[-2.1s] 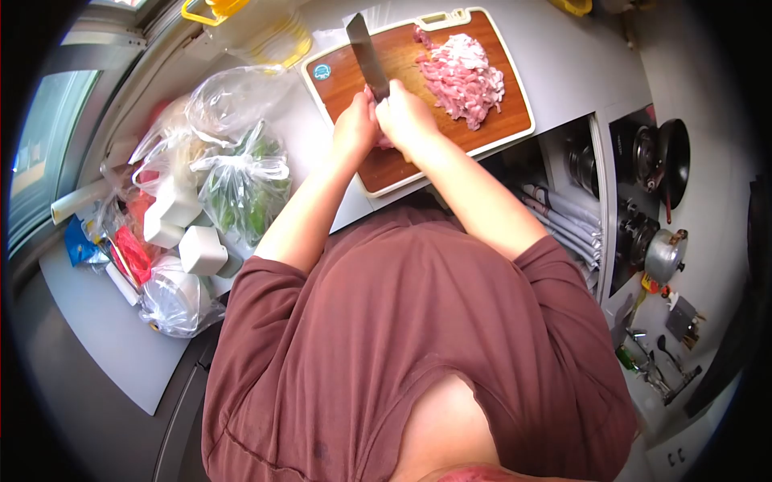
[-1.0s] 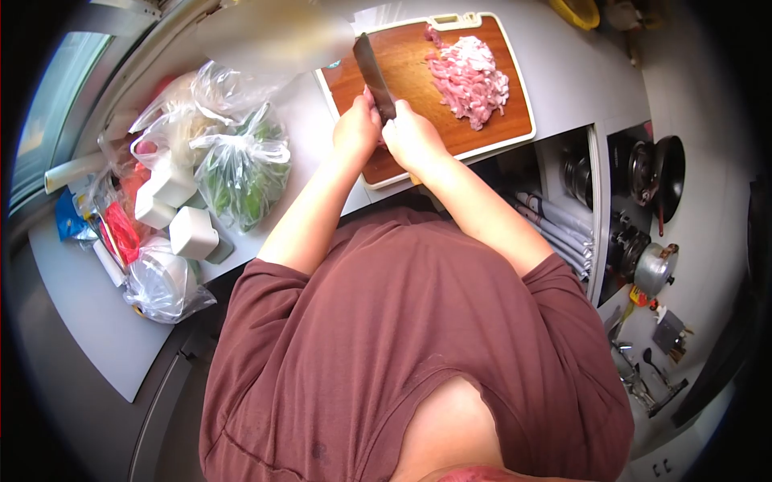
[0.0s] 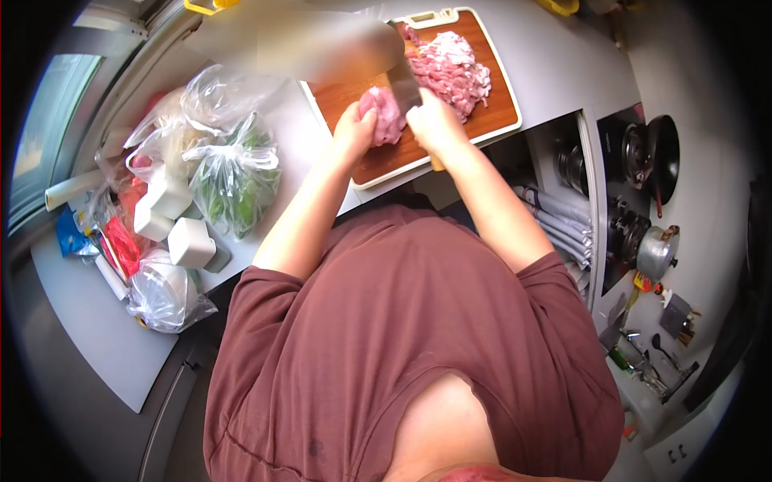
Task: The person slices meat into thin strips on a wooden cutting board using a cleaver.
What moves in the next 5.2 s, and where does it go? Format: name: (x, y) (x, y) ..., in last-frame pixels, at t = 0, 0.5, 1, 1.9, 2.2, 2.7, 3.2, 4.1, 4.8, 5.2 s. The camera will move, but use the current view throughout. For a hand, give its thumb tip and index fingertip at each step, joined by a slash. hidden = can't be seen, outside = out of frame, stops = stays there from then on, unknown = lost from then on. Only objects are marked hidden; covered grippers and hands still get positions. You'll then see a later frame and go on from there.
cleaver with wooden handle: (402, 78) (380, 94) (361, 81) (369, 77) (391, 99) (338, 100) (414, 65) (471, 71) (448, 85) (430, 103)
flat piece of raw pork: (382, 116) (373, 122) (383, 129) (356, 126) (363, 136) (360, 142) (332, 84) (352, 68) stops
long piece of raw pork: hidden hidden hidden hidden (375, 119) (358, 91) (358, 91) (447, 58) (443, 82) (441, 87)
left hand: (372, 108)/(373, 104) (366, 119)/(356, 118) (374, 116)/(367, 116) (351, 126)/(346, 119) (362, 140)/(354, 131) (360, 150)/(360, 143) (340, 92)/(340, 79) (395, 77)/(383, 72) (419, 125)/(421, 108) (416, 121)/(421, 111)
right hand: (413, 108)/(409, 96) (395, 126)/(394, 110) (382, 113)/(381, 107) (391, 117)/(392, 124) (421, 139)/(422, 138) (380, 127)/(381, 127) (426, 109)/(426, 114) (485, 115)/(480, 119) (477, 125)/(469, 111) (463, 140)/(457, 126)

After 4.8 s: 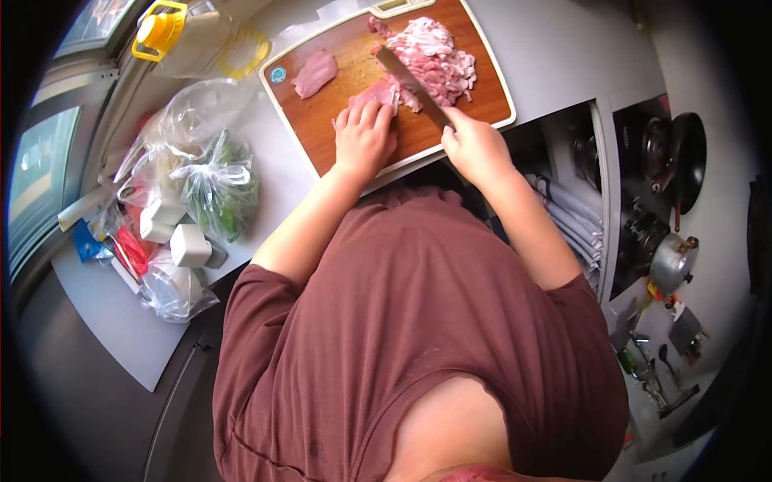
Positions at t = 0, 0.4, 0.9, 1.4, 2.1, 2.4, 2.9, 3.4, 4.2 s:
cleaver with wooden handle: (413, 84) (396, 105) (382, 109) (387, 106) (379, 80) (387, 102) (358, 73) (365, 82) (380, 98)
long piece of raw pork: (378, 96) (367, 107) (364, 102) (352, 98) (355, 100) (339, 107) (342, 124) (338, 126) (341, 117)
left hand: (387, 129)/(388, 110) (380, 126)/(384, 115) (384, 122)/(384, 107) stops
right hand: (448, 129)/(441, 111) (432, 146)/(429, 128) (417, 154)/(421, 134) (418, 143)/(419, 128) (415, 113)/(412, 114) (417, 134)/(419, 127) (392, 105)/(390, 94) (401, 117)/(398, 111) (409, 135)/(409, 129)

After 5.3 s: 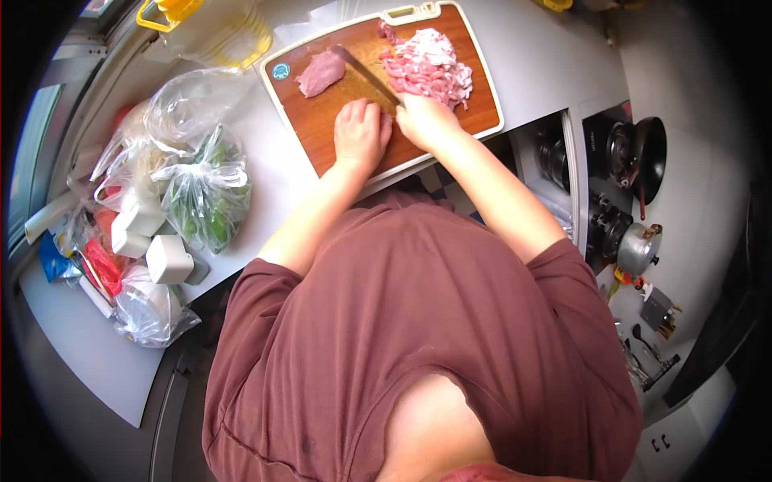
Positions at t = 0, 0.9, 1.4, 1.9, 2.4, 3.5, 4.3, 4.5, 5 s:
cleaver with wooden handle: (367, 75) (379, 74) (353, 95) (374, 114) (364, 99) (372, 106) (363, 96) (366, 116) (333, 98)
long piece of raw pork: (381, 117) (379, 124) (372, 124) (368, 122) (369, 124) (368, 128) (365, 134) stops
left hand: (388, 124)/(380, 108) (385, 127)/(377, 113) (381, 129)/(375, 120) (377, 130)/(370, 120) (374, 126)/(368, 116) (375, 133)/(367, 124) (368, 136)/(361, 123) stops
right hand: (401, 108)/(398, 103) (411, 111)/(407, 104) (391, 125)/(391, 125) (415, 142)/(415, 141) (406, 123)/(403, 120) (410, 141)/(410, 138) (398, 130)/(402, 129) (406, 148)/(409, 149) (376, 131)/(377, 127)

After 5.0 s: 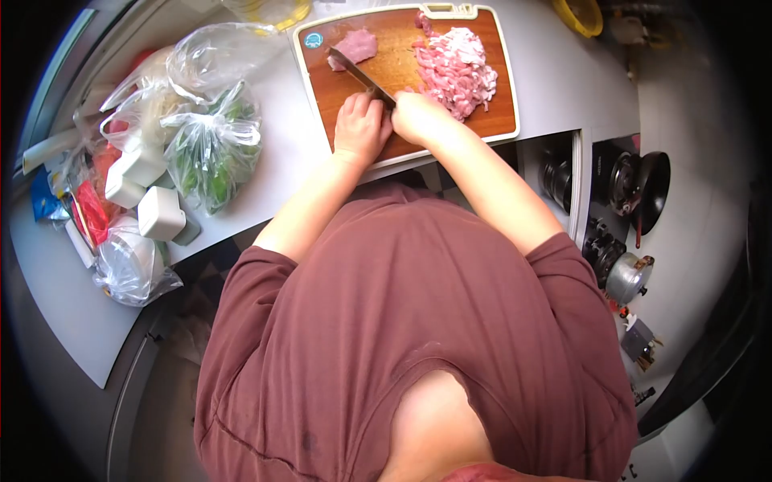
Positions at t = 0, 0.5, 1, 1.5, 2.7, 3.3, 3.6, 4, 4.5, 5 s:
cleaver with wooden handle: (361, 76) (388, 102) (378, 76) (379, 106) (380, 85) (341, 91) (413, 82) (413, 83) (367, 69) (402, 94)
long piece of raw pork: (381, 114) (380, 115) (380, 117) (374, 120) (379, 123) (370, 126) (387, 130) (398, 104) (387, 99) (390, 105)
left hand: (385, 114)/(380, 105) (383, 121)/(379, 111) (384, 121)/(378, 109) (379, 124)/(374, 111) (378, 136)/(374, 120) (379, 138)/(378, 124) (382, 132)/(381, 127) (395, 115)/(400, 108) (394, 118)/(397, 105) (391, 116)/(393, 105)
right hand: (398, 115)/(398, 112) (423, 141)/(424, 143) (408, 112)/(410, 109) (413, 139)/(415, 139) (413, 123)/(413, 122) (377, 120)/(381, 115) (438, 116)/(434, 116) (446, 123)/(440, 110) (402, 98)/(404, 98) (436, 131)/(438, 133)

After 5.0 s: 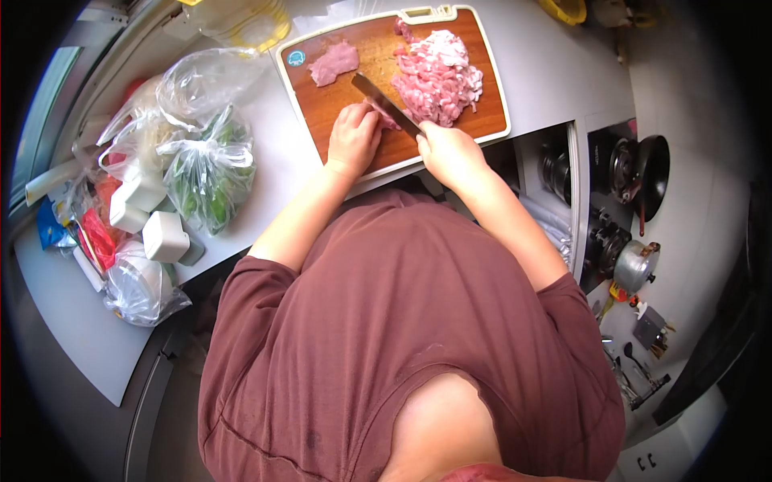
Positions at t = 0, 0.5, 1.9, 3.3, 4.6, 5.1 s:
cleaver with wooden handle: (386, 104) (373, 86) (381, 110) (372, 96) (432, 76) (401, 112)
flat piece of raw pork: (333, 63) (333, 63) (333, 63) (333, 63) (352, 64) (380, 117)
left hand: (378, 126)/(379, 116) (380, 127)/(381, 117) (378, 129)/(376, 120) (363, 132)/(366, 125) (354, 70)/(339, 64) (371, 126)/(372, 118)
right hand: (422, 138)/(425, 139) (409, 116)/(411, 118) (412, 142)/(415, 140) (402, 130)/(406, 128) (448, 114)/(441, 113) (435, 151)/(429, 134)

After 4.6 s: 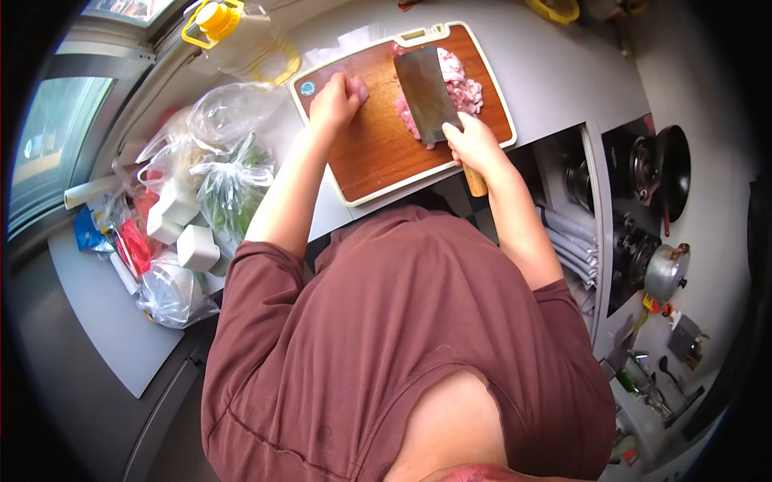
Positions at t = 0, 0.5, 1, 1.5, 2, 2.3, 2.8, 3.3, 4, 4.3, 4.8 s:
cleaver with wooden handle: (426, 93) (401, 129) (359, 113) (360, 114) (353, 111) (379, 132) (379, 132) (378, 133) (376, 132) (353, 102) (347, 107)
flat piece of raw pork: (356, 90) (382, 135) (374, 135) (377, 136) (373, 135) (374, 138) (376, 141) (377, 145) (376, 146) (378, 145) hidden
left hand: (359, 95)/(346, 91) (377, 145)/(376, 137) (386, 149)/(388, 136) (386, 148)/(383, 139) stops
right hand: (444, 127)/(440, 127) (435, 163)/(429, 148) (399, 137)/(401, 134) (397, 142)/(400, 136) (389, 136)/(393, 133) (414, 158)/(419, 156) (413, 156)/(416, 154) (413, 160)/(416, 159) (408, 155)/(408, 148) (386, 127)/(388, 122) (381, 131)/(382, 125)

